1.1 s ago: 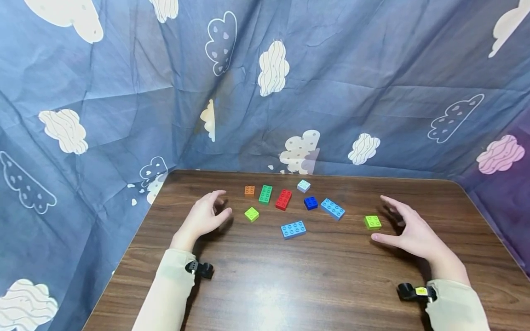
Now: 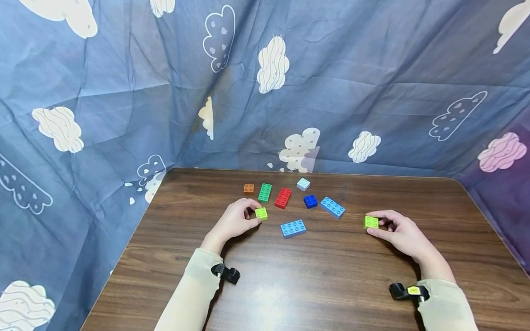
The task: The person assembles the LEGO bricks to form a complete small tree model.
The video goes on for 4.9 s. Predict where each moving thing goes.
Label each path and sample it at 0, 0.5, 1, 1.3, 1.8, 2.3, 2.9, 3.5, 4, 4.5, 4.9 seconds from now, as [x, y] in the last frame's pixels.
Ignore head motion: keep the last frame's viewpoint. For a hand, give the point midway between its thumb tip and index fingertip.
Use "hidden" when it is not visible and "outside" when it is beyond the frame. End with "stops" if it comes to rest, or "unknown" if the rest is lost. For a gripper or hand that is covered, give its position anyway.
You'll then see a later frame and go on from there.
lime green square brick: [261, 213] [280, 216] [290, 214] [294, 213] stops
lime green square brick: [371, 222] [353, 213] [320, 205] [308, 206] [306, 208] [301, 208] [298, 210] stops
left hand: [269, 215] [288, 217] [297, 215] stops
right hand: [376, 221] [359, 212] [327, 205] [315, 206] [313, 207] [307, 208] [304, 210] stops

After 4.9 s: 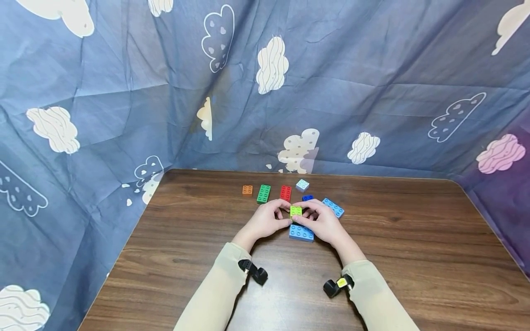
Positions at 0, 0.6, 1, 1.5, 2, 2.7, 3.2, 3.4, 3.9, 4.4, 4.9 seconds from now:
right hand: [302, 212] [302, 212] [302, 212] [304, 211] [315, 206] [320, 201] [317, 201] [316, 201] [316, 202] stops

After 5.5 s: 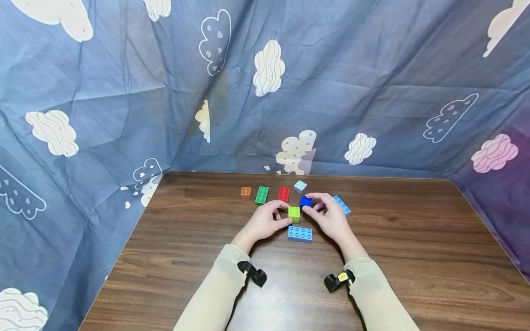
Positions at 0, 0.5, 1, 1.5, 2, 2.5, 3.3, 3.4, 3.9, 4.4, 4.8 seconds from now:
dark blue square brick: [306, 202] [304, 200] [300, 203] [298, 205] stops
right hand: [313, 201] [312, 199] [308, 202] [306, 204] [305, 205] stops

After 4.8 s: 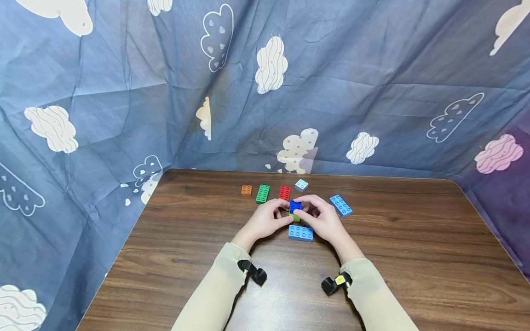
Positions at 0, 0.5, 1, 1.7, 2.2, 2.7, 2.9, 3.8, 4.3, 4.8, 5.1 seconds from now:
right hand: [304, 206] [303, 207] [302, 209] [304, 207] [304, 207] [307, 205] [311, 214] [307, 227] stops

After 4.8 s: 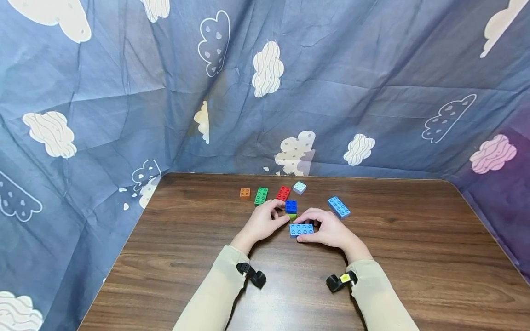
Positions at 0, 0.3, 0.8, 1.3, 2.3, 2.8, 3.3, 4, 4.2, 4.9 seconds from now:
light blue long brick: [301, 230] [302, 230] [303, 230] [306, 223] [313, 211] [313, 203] [307, 202] [305, 204] stops
right hand: [304, 230] [304, 231] [304, 230] [307, 223] [314, 208] [316, 199] [311, 200] [308, 202] stops

